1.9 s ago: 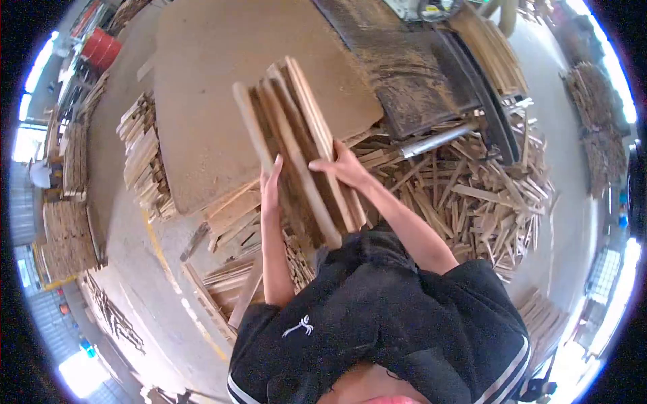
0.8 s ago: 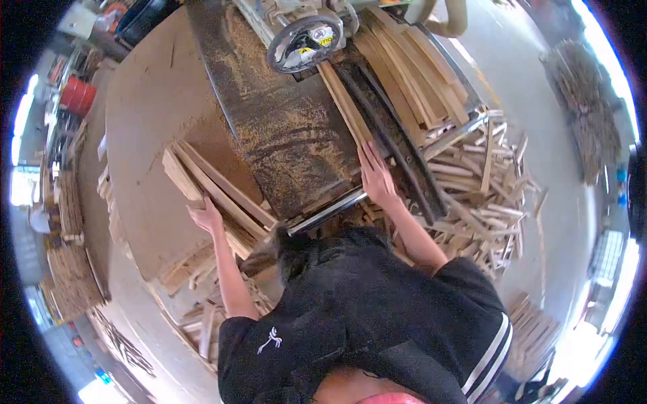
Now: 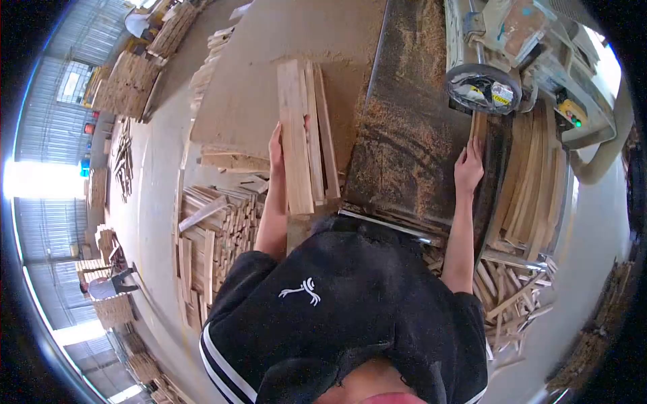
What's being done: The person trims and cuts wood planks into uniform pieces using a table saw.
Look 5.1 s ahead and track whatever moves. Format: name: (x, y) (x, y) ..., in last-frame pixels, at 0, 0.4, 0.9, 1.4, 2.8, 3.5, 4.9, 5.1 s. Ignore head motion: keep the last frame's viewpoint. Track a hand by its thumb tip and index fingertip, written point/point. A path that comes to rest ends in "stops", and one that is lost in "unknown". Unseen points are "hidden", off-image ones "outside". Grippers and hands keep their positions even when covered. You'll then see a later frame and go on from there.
wooden plank: (479, 126) (484, 140) (484, 140) hidden hidden hidden hidden hidden
wide wooden plank: (294, 136) (367, 143) (449, 195) (476, 164) (474, 117) hidden hidden hidden
narrow wooden plank: (328, 131) (328, 131) (328, 131) (328, 131) (421, 113) hidden hidden hidden
pale wooden plank: hidden hidden (324, 134) (324, 134) (324, 134) (367, 134) (473, 136) (475, 131)
left hand: (279, 122)/(302, 117) (346, 120)/(365, 117) (426, 172)/(434, 176) (465, 177)/(473, 183) (362, 127)/(355, 113) (359, 130)/(355, 117) (324, 133)/(301, 117) (331, 135)/(312, 117)
right hand: (465, 151)/(471, 140) (415, 157)/(418, 145) (454, 238)/(438, 227) (448, 226)/(460, 209) (422, 189)/(433, 172) (409, 187)/(446, 160) (465, 160)/(469, 151) (468, 146)/(473, 137)

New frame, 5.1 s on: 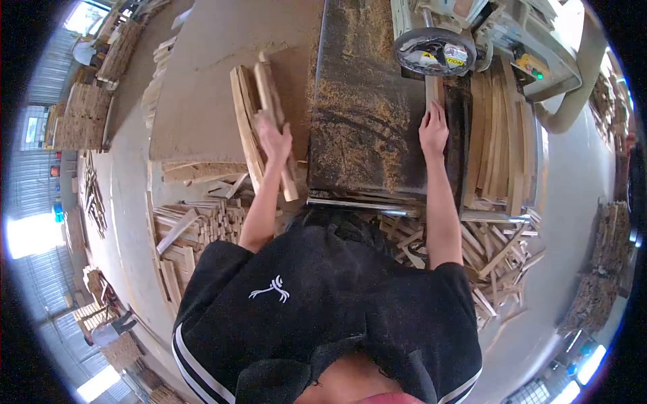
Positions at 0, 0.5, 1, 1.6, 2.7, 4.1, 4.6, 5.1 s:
light wooden plank: (275, 129) (285, 135) (378, 128) (437, 124) (438, 87) hidden hidden hidden
rough narrow wooden plank: hidden (289, 112) (289, 112) (289, 112) (400, 126) (434, 103) (434, 93) hidden
wooden plank: hidden (258, 129) (258, 129) (258, 129) (258, 129) (264, 117) (270, 122) (255, 115)
rough-edged wooden plank: (246, 129) (246, 129) (246, 129) (246, 129) (246, 129) (255, 123) (263, 128) (247, 125)
left hand: (285, 125)/(263, 111) (287, 121)/(273, 120) (375, 132)/(379, 128) (408, 122)/(418, 120) (405, 148)/(399, 140) (268, 126)/(257, 120) (278, 128)/(256, 113) (264, 125)/(238, 113)
right hand: (429, 112)/(432, 102) (343, 154)/(347, 141) (399, 196)/(409, 172) (429, 181)/(431, 162) (404, 197)/(424, 168) (406, 125)/(409, 115) (369, 156)/(369, 146) (388, 159)/(389, 150)

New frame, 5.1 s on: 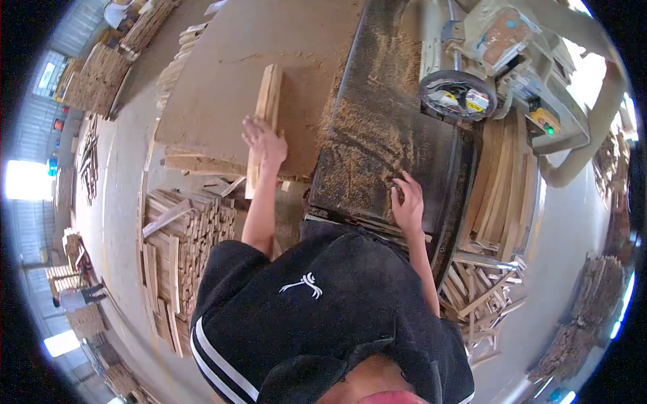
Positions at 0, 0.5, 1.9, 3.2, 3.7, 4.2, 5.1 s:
wooden plank: (271, 121) (278, 129) (452, 165) (457, 127) hidden hidden hidden
rough-edged wooden plank: (260, 129) (269, 129) (382, 157) (440, 190) (470, 166) (460, 174) (480, 156)
left hand: (278, 133)/(255, 115) (272, 135)/(260, 123) (366, 140)/(368, 132) (421, 239)/(426, 203) (446, 202)/(438, 188) (440, 173)/(446, 152) (388, 219)/(396, 205)
right hand: (394, 190)/(396, 182) (387, 191)/(389, 179) (428, 217)/(432, 195) (405, 253)/(432, 236) (415, 205)/(418, 198) (427, 162)/(431, 161) (365, 209)/(371, 203)

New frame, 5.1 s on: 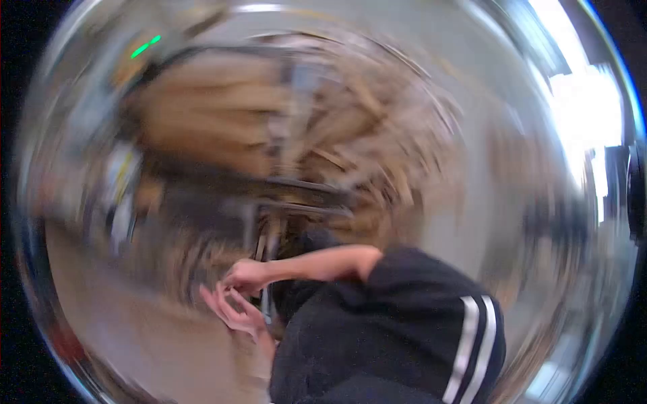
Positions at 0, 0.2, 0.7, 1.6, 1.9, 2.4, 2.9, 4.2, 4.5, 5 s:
dark wooden planks: hidden hidden (308, 399) (308, 399) (312, 401) (306, 393) outside (374, 392) stops
light wooden planks: hidden hidden (364, 389) (364, 389) (364, 389) (365, 389) (418, 391) (428, 385) stops
left hand: (232, 293)/(217, 286) (266, 350)/(255, 354) (381, 291)/(386, 282) (388, 344)/(389, 336) (387, 368)/(389, 364) (360, 385)/(358, 393) (416, 390)/(414, 393) (423, 382)/(424, 389) (423, 379)/(423, 386) (425, 378)/(423, 384)
right hand: (236, 296)/(229, 291) (291, 323)/(288, 324) (303, 277)/(302, 272) (319, 371)/(316, 368) outside (313, 396)/(304, 401) outside (372, 400)/outside (375, 400)/outside (370, 403)/outside

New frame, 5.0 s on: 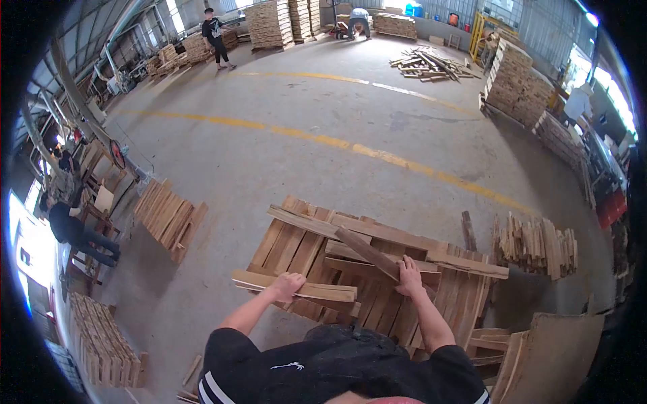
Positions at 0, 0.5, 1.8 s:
dark wooden planks: (372, 257) (366, 271) (508, 376)
light wooden planks: (294, 287) (301, 295) (388, 304)
left hand: (298, 298)/(302, 285) (309, 306)/(312, 291) (370, 318)/(376, 306)
right hand: (397, 287)/(399, 262) (390, 304)/(397, 285) (484, 387)/(496, 394)

